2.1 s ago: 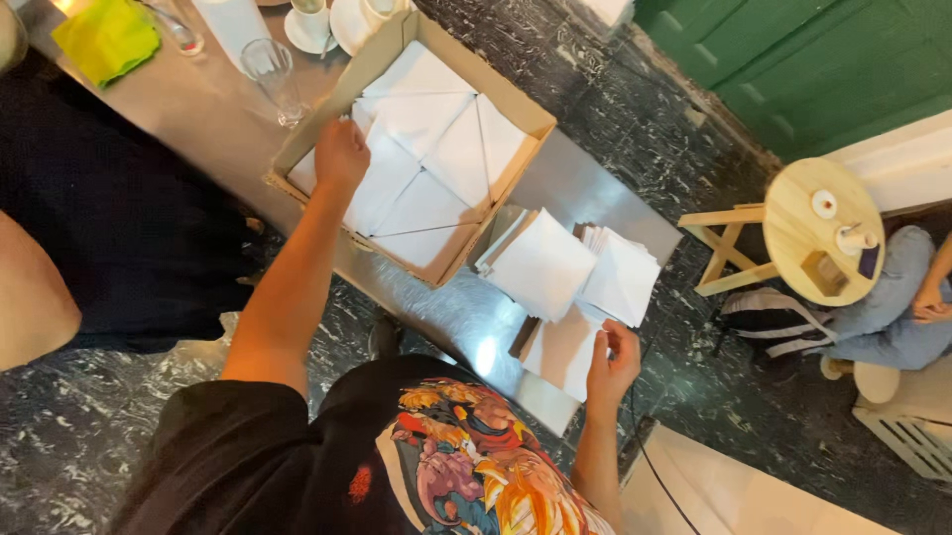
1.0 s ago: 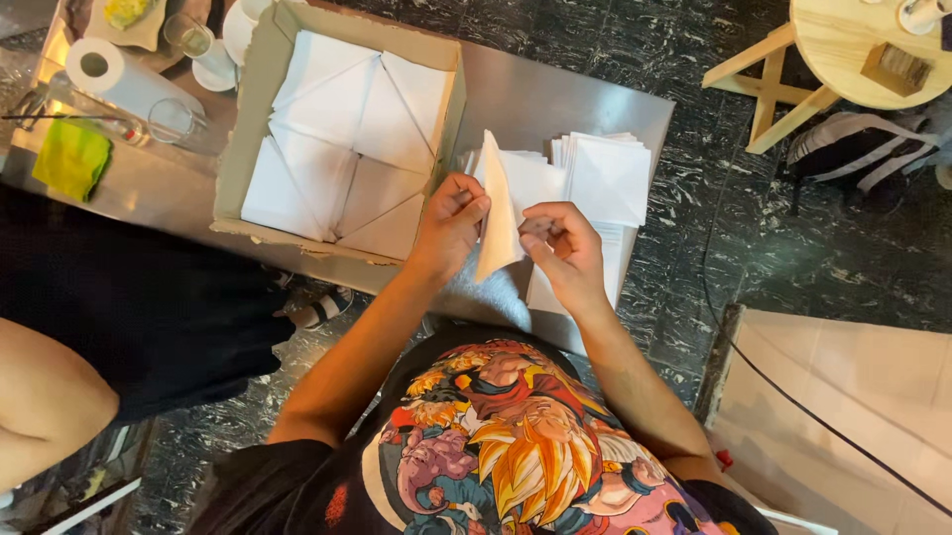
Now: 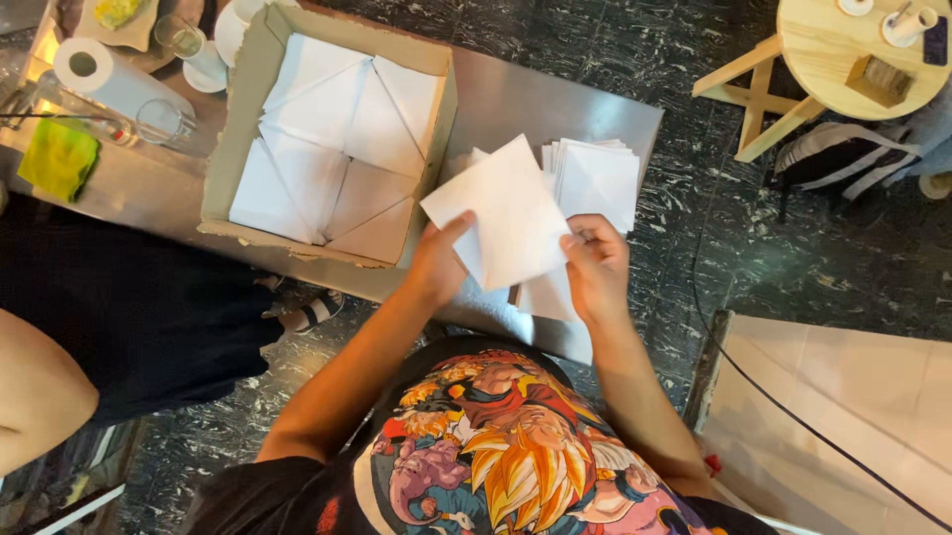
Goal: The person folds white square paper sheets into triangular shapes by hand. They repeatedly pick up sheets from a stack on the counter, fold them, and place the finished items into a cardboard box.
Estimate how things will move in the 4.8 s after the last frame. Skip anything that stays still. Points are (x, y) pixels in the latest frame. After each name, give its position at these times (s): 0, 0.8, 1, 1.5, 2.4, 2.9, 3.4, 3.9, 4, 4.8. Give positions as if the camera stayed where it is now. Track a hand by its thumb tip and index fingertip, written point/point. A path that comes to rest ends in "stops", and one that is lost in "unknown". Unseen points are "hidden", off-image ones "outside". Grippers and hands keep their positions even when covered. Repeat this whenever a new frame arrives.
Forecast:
white paper napkin: (503, 211) (568, 181) (580, 181) (586, 189) stops
white paper napkin: hidden hidden hidden (254, 189) (282, 187) (272, 178) (412, 229) (491, 211) (498, 212) (515, 217)
left hand: (478, 211)/(476, 205) (438, 247)/(439, 243) (357, 234)/(358, 221) (272, 196)/(253, 188) (276, 199)/(283, 190) (263, 176)/(267, 180) (399, 222)/(410, 224) (494, 289)/(485, 245) (500, 291)/(491, 250) (512, 291)/(507, 274)
right hand: (559, 238)/(564, 229) (615, 158)/(613, 151) (616, 158)/(618, 142) (585, 226)/(589, 208) (573, 220)/(580, 207) (585, 232)/(590, 219) (431, 263)/(432, 222) (525, 250)/(502, 234) (525, 256)/(506, 235) (520, 275)/(521, 241)

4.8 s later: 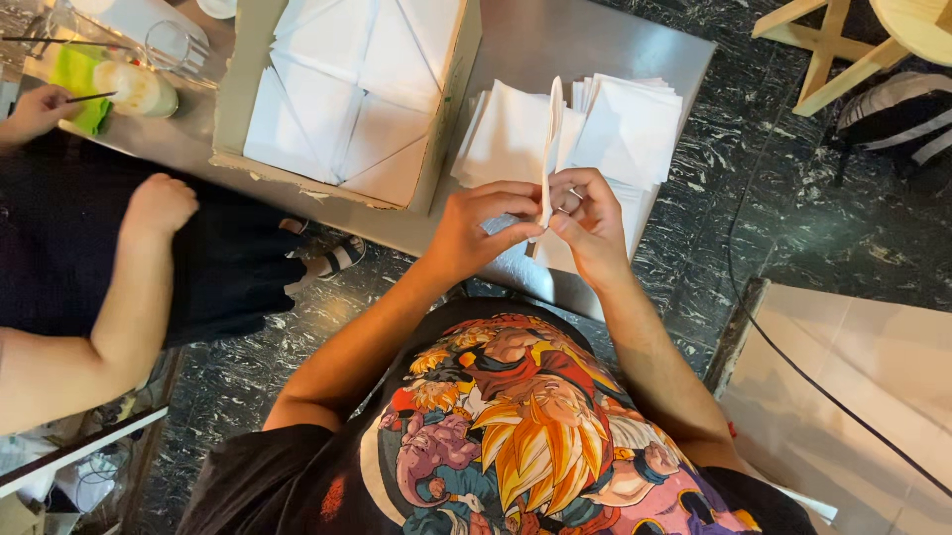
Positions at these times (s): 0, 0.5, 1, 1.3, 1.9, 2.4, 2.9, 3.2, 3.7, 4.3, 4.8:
white paper napkin: (552, 152) (548, 153) (560, 171) (559, 176) (588, 236) (565, 233) stops
white paper napkin: hidden hidden hidden hidden hidden hidden (288, 115) (286, 109) (470, 127) (534, 163) (605, 171)
left hand: (544, 232)/(540, 212) (539, 223)/(537, 216) (492, 195)/(486, 194) (483, 181)/(472, 171) (544, 263)/(552, 256) (468, 227)/(481, 216) (319, 106)/(299, 93) (306, 101)/(305, 93) (445, 131)/(438, 117) (512, 177)/(514, 156) (545, 184)/(547, 170)
right hand: (553, 217)/(556, 181) (553, 216)/(551, 183) (575, 205)/(587, 187) (604, 198)/(619, 192) (623, 224)/(637, 209) (582, 221)/(590, 206) (586, 216)/(592, 201) (588, 220)/(593, 206) (517, 183)/(534, 141) (545, 185)/(560, 162) (643, 179)/(661, 158)

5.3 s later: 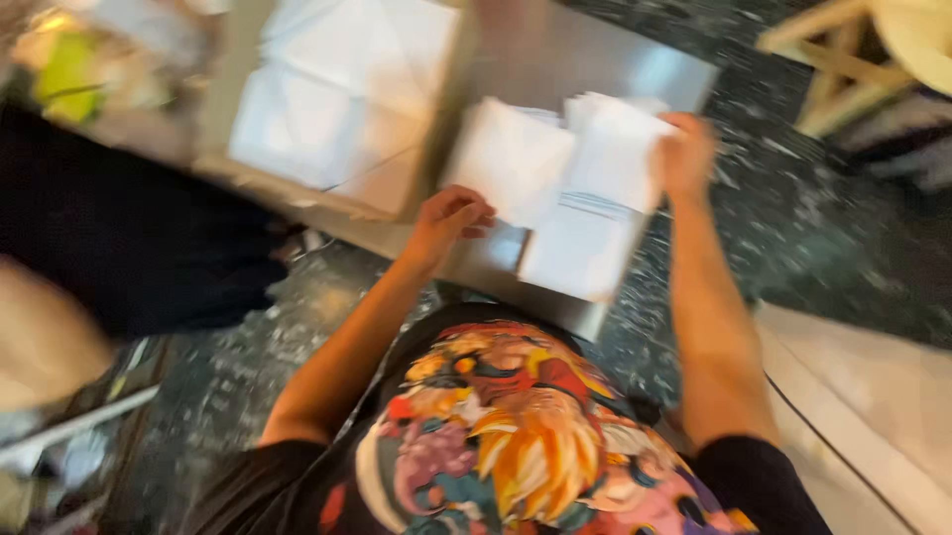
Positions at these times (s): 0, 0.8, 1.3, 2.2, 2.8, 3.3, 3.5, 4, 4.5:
white paper napkin: (619, 153) (638, 160) stops
white paper napkin: hidden (291, 113) (409, 101) (558, 232) (586, 262) (579, 256) stops
left hand: (483, 206)/(486, 201) (318, 107)/(305, 99) (387, 110)/(378, 100) (518, 221)/(519, 216) (541, 280)/(540, 278) (537, 274)/(536, 274) (496, 261)/(501, 263) (303, 124)/(315, 125) (295, 124)/(308, 127)
right hand: (669, 137)/(671, 115) (612, 223)/(617, 209) (565, 221)/(569, 204) (586, 242)/(607, 223) (615, 246)/(632, 232) (552, 256)/(565, 228) (556, 251)/(569, 224) (561, 255)/(568, 238) (556, 253)/(560, 238)

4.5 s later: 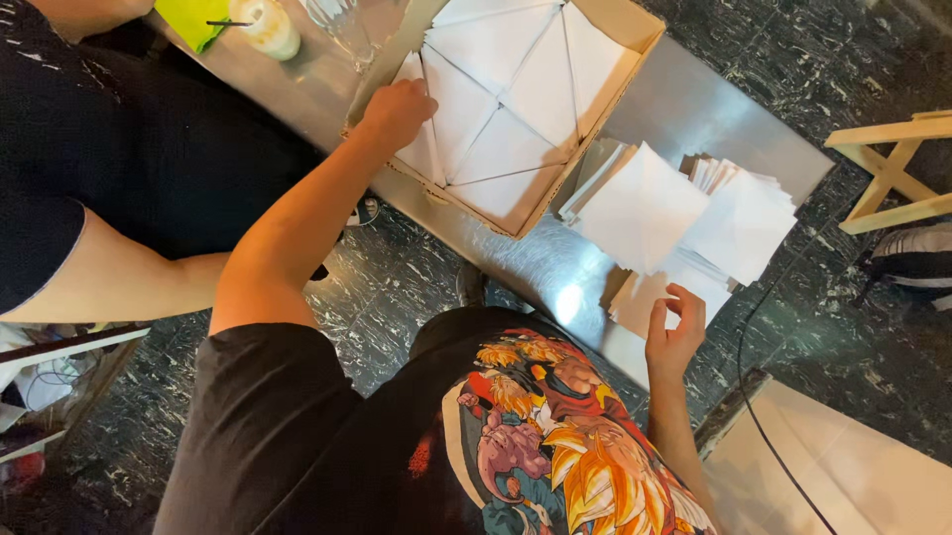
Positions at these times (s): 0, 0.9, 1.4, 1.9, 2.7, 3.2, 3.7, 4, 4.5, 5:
white paper napkin: (412, 107) (654, 197) (671, 242) (671, 250) (699, 251) (704, 249) (703, 244) (697, 234) (702, 224) (694, 240)
left hand: (406, 112)/(417, 117) (623, 198)/(609, 192) (647, 244)/(652, 238) (647, 225)/(644, 231) (680, 286)/(681, 258) (683, 278)/(686, 266) (689, 272)/(693, 269) (692, 271)/(696, 259) (695, 303)/(690, 259) (641, 217)/(628, 208)
right hand: (664, 303)/(670, 289) (656, 257)/(680, 225) (688, 259)/(691, 261) (726, 264)/(743, 276) (698, 276)/(712, 267) (700, 280)/(712, 271) (703, 283)/(716, 268) (694, 286)/(706, 271) (703, 283)/(697, 282) (746, 287)/(740, 295)

